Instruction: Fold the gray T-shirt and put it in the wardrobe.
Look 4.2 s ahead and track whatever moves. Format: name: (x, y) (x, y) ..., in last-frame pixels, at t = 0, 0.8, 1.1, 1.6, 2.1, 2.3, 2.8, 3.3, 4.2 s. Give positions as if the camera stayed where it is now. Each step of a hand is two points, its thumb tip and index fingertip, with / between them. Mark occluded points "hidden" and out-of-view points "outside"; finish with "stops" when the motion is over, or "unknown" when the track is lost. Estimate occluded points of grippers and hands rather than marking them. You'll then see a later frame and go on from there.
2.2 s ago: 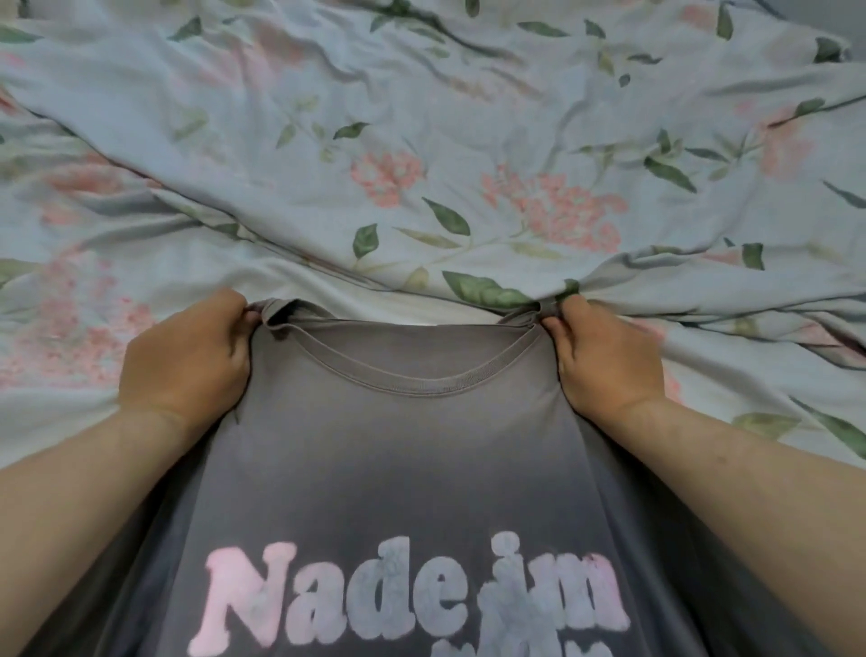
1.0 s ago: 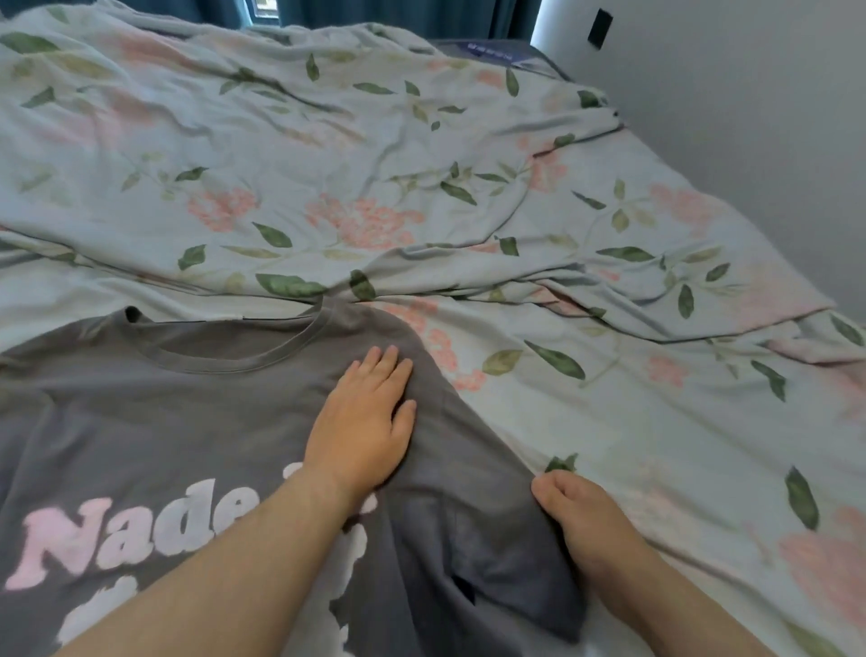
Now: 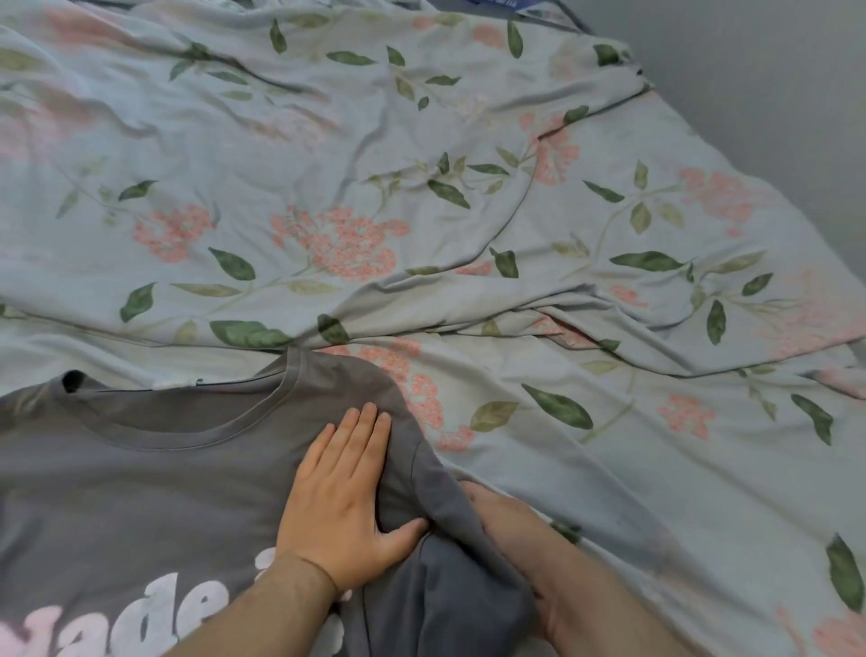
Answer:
gray printed T-shirt: (189, 555) (236, 548) (237, 555) (248, 558) (250, 547) (235, 553) (242, 547) (246, 542) outside
left hand: (418, 524)/(380, 426) (419, 520)/(385, 425) (417, 513)/(384, 426) (416, 510)/(383, 426) (419, 511)/(383, 425) (417, 513)/(383, 426) (417, 513)/(375, 424) (410, 503)/(373, 423) (188, 567)/(212, 515)
right hand: (439, 492)/(423, 493) (520, 536)/(539, 543) (545, 581)/(567, 581) (540, 458)/(550, 472) (537, 475)/(577, 422) (509, 633)/(514, 562) (558, 447)/(573, 452) (518, 445)/(534, 396) (431, 500)/(460, 442)

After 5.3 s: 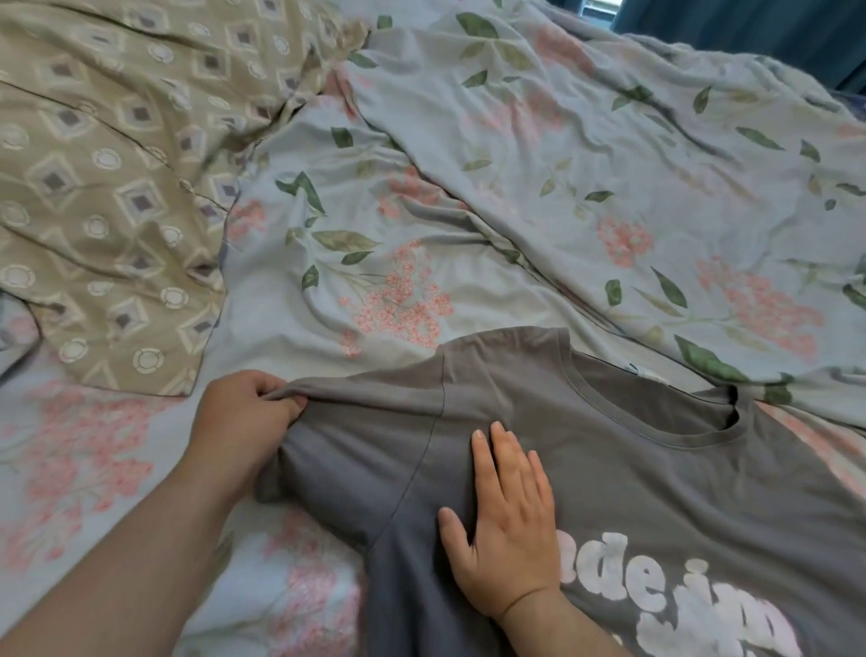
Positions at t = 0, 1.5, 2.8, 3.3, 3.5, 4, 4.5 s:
gray printed T-shirt: (622, 555) (602, 511) (659, 618) (619, 637) (619, 631) (688, 628) (746, 650)
left hand: (301, 396)/(298, 402) (306, 407)/(300, 403) (316, 470)/(340, 409) (562, 519)/(515, 439) (567, 503)/(508, 450) outside outside
right hand: (445, 510)/(477, 438) (444, 512)/(478, 446) (435, 497)/(472, 420) outside/(800, 647) outside outside outside

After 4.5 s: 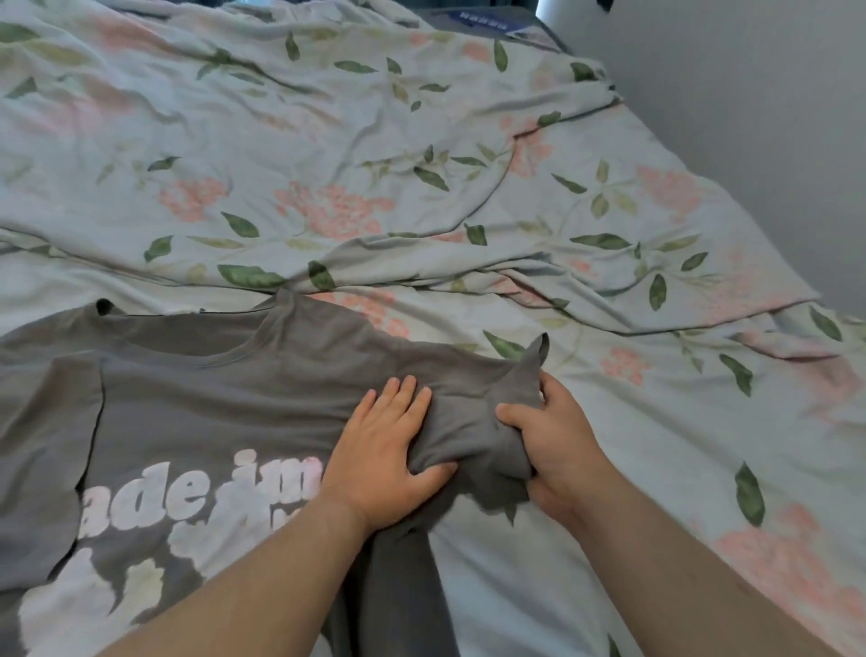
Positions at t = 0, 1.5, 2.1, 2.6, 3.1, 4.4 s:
gray printed T-shirt: (203, 515) (184, 514) (137, 616) outside outside outside
left hand: (455, 456)/(428, 370) (79, 403)/(24, 353) (8, 425)/outside outside outside outside
right hand: (497, 413)/(498, 373) (295, 378)/(334, 332) (293, 385)/(290, 387) outside outside outside

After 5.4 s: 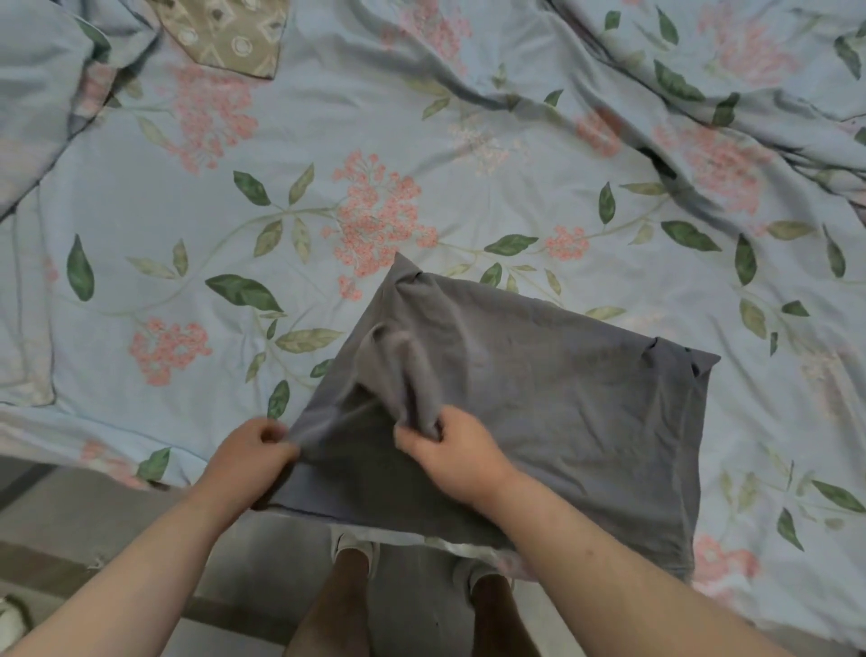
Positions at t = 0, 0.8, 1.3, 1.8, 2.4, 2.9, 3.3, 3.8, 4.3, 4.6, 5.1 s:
gray printed T-shirt: (514, 413) (503, 427) (507, 435) (508, 423) (526, 356) (546, 273) (528, 278) (536, 275) (509, 278) (530, 274) (528, 268)
left hand: (293, 444)/(291, 445) (350, 415)/(335, 434) (411, 300)/(405, 307) (378, 244)/(375, 249) (408, 201)/(402, 197) (470, 182)/(446, 174) (442, 358)/(449, 340) (434, 331)/(441, 323) (599, 367)/(596, 365) (726, 321)/(676, 304) (608, 215)/(611, 220)
right hand: (396, 425)/(408, 432) (641, 506)/(659, 518) (681, 417)/(684, 417) (714, 355)/(707, 369) (715, 300)/(725, 301) (702, 252)/(709, 253) (603, 436)/(602, 424) (607, 412)/(602, 412) (684, 396)/(706, 396) (674, 395)/(685, 412) (574, 337)/(579, 330)

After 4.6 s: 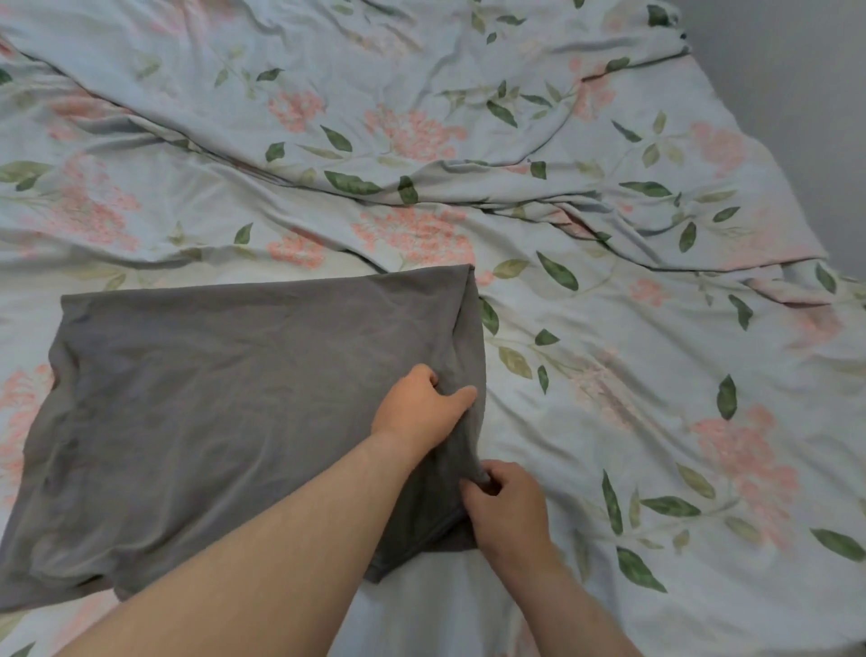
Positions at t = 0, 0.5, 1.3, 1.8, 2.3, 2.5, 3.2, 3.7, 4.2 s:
gray printed T-shirt: (264, 420) (235, 428) (152, 432) (154, 434) (226, 482) (242, 563) (224, 555) (232, 550) outside
left hand: (473, 386)/(437, 381) (308, 335)/(305, 342) (2, 471)/(11, 487) (49, 541)/(24, 533) (154, 622)/(155, 591) outside (54, 582)/(91, 558) (133, 596)/(140, 583) outside
right hand: (463, 484)/(474, 502) (276, 503)/(280, 491) (33, 528)/(46, 508) (234, 502)/(230, 504) (334, 555)/(321, 573) (358, 649)/outside (335, 518)/(330, 493) (298, 513)/(322, 510) (56, 627)/(86, 574)

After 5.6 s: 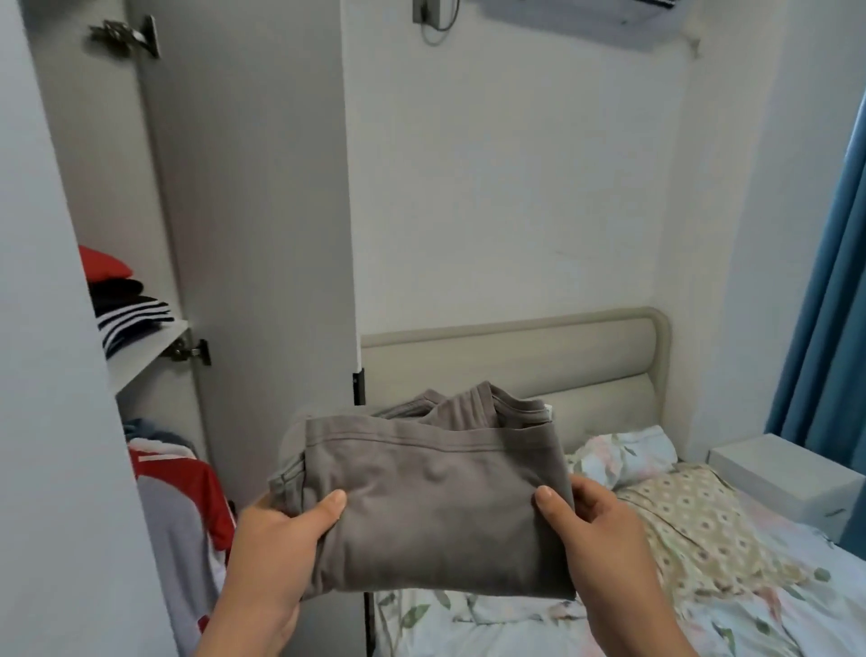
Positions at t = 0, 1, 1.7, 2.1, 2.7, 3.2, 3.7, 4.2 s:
gray printed T-shirt: (433, 499) (267, 377) (230, 342) (205, 302) (93, 205) (18, 254) (10, 265) (16, 258)
left hand: (348, 498)/(339, 480) (209, 391)/(178, 392) (183, 350)/(172, 350) (169, 315)/(149, 312) (57, 201)/(43, 196) outside (31, 246)/outside (50, 247)/(12, 263)
right hand: (534, 494)/(529, 493) (332, 363)/(336, 347) (300, 321)/(295, 311) (259, 293)/(262, 280) (153, 201)/(153, 187) (85, 224)/(74, 225) (30, 243)/(5, 245) (63, 241)/(51, 253)

